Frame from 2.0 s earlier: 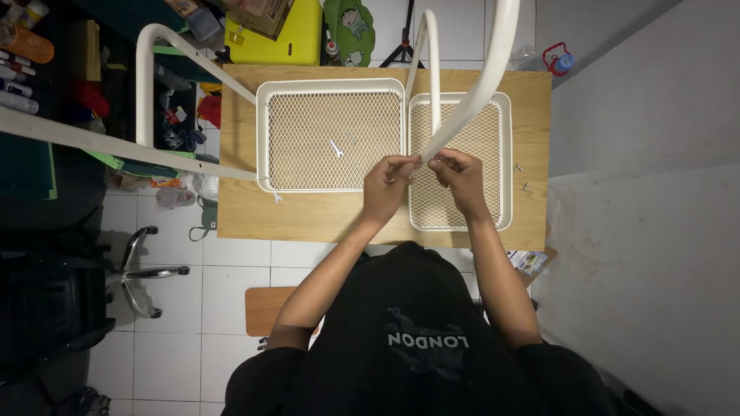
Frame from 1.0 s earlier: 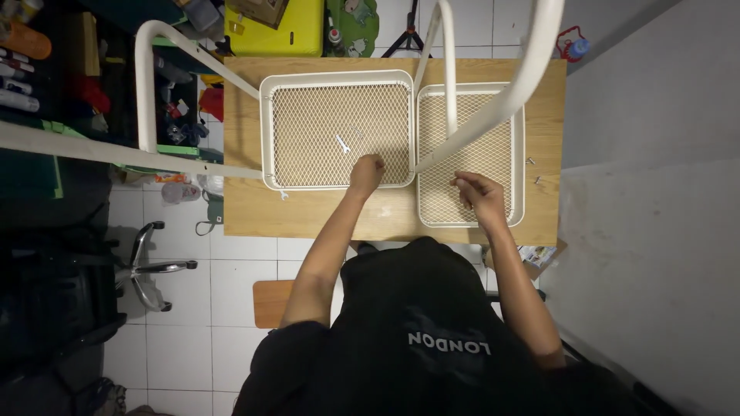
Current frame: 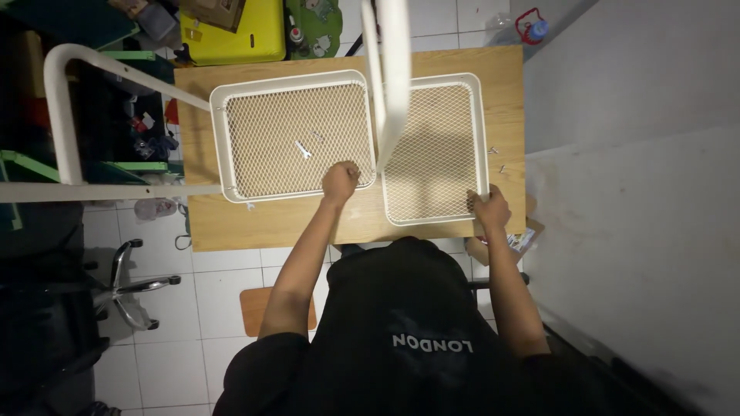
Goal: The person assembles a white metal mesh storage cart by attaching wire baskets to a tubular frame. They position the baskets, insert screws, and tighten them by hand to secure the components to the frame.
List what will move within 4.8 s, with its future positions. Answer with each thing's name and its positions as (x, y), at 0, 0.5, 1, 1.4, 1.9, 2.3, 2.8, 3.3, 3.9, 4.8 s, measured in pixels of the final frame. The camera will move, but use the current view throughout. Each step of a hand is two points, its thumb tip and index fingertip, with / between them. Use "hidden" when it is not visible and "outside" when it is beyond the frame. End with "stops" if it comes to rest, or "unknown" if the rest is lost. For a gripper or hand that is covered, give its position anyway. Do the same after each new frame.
white mesh basket: (432, 149) (431, 150) (455, 170) (483, 219) (455, 274) (437, 275) (419, 275) (364, 263) (326, 213) (317, 185)
left hand: (356, 172)/(358, 171) (351, 175)/(353, 176) (350, 166)/(348, 161) (397, 218)/(401, 206) (371, 272)/(389, 259) (334, 237)/(329, 225) (327, 233)/(328, 226) (279, 305)/(288, 275) (262, 296)/(254, 269) (270, 276)/(255, 255)
right hand: (471, 193)/(487, 186) (486, 189)/(486, 190) (511, 228)/(510, 225) (539, 289)/(539, 287) (528, 327)/(529, 321) (514, 325)/(516, 325) (498, 315)/(499, 312) (452, 265)/(451, 260) (453, 202)/(445, 189) (422, 226)/(421, 190)

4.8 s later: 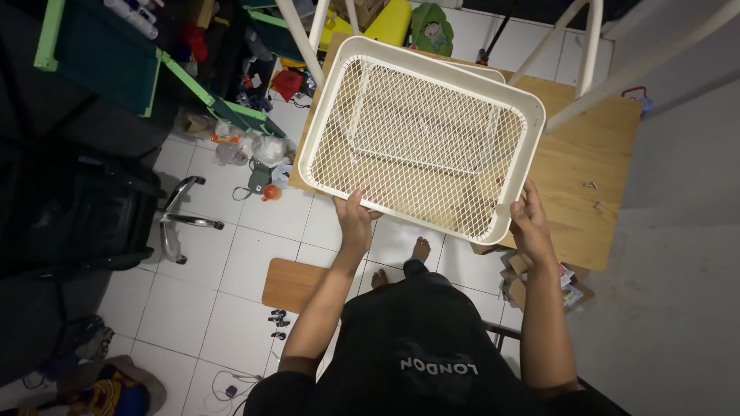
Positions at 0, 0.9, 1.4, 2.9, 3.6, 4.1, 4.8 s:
white mesh basket: (421, 140) (410, 114) (418, 93) (415, 85) (405, 78) (411, 80) (415, 81)
left hand: (357, 192)/(347, 175) (354, 165)/(345, 153) (360, 147)/(350, 135) (432, 159)/(419, 148) (439, 158)/(431, 151) stops
right hand: (514, 202)/(519, 176) (499, 190)/(483, 182) (482, 179)/(471, 177) (475, 192)/(474, 174) (520, 164)/(516, 161) stops

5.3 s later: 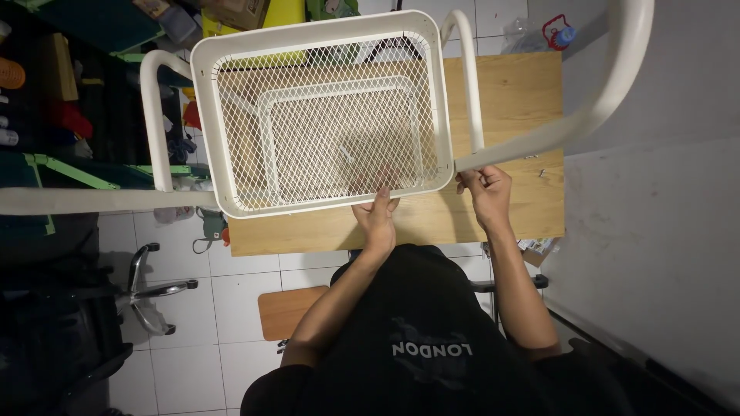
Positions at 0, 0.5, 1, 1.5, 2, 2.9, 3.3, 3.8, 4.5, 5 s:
white mesh basket: (321, 116) (326, 111) (328, 113) (329, 110) (334, 113) (340, 120) (345, 117) (341, 121) (342, 115) (347, 116)
left hand: (385, 190)/(369, 182) (387, 187)/(371, 178) (387, 186)/(371, 176) (390, 185)/(372, 176) (391, 187)/(377, 175) (398, 203)/(399, 187) (378, 220)/(375, 208) (382, 233)/(380, 231) (437, 165)/(442, 154) (446, 153)/(446, 151)
right hand: (465, 168)/(460, 170) (461, 173)/(458, 169) (450, 173)/(456, 164) (453, 167)/(458, 164) (452, 167)/(465, 165) (464, 159)/(470, 162) (469, 157)/(474, 162) (463, 161)/(470, 164) (461, 151)/(470, 158) (465, 150)/(473, 160)

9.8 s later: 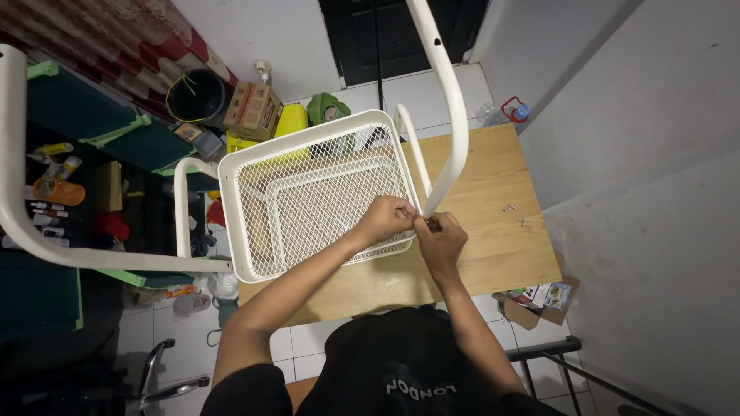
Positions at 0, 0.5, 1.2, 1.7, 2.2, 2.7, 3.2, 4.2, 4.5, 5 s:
left hand: (414, 221)/(415, 217) (410, 222)/(413, 223) (415, 225)/(411, 226) (410, 222)/(410, 225) (412, 225)/(407, 229) (420, 225)/(420, 220) (421, 225)/(420, 224) (424, 226)/(426, 221) (408, 251)/(398, 253) (345, 252)/(349, 245)

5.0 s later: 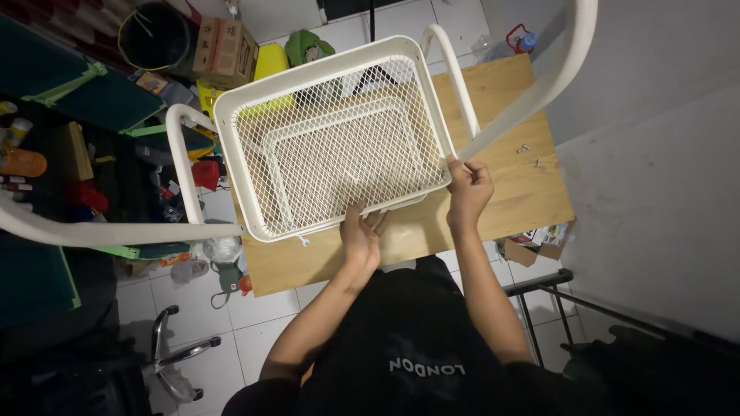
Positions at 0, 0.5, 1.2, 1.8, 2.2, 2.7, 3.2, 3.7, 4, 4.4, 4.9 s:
white mesh basket: (334, 140) (332, 146) (328, 172) (330, 187) (335, 197) (346, 198) stops
small silver screw: (538, 162) (538, 162) (538, 162) (538, 162) (538, 162) (538, 162) (538, 162) (538, 162) (537, 167) (494, 192) (449, 227)
left hand: (361, 204)/(363, 196) (345, 206)/(349, 196) (330, 196)/(341, 196) (331, 196)/(346, 202) (380, 213)/(379, 206) (448, 215)/(446, 206) (496, 204)/(497, 196) (503, 198)/(503, 193) (490, 198)/(490, 193) (496, 190)/(491, 178) (445, 230)/(447, 225)
right hand: (455, 157)/(458, 160) (439, 174)/(452, 170) (425, 159)/(431, 160) (424, 148)/(424, 158) (425, 153)/(431, 149) (441, 173)/(444, 158) (532, 195)/(531, 189) (538, 166)/(542, 171) (537, 159)/(544, 163) (499, 189)/(496, 191) (462, 223)/(453, 232)

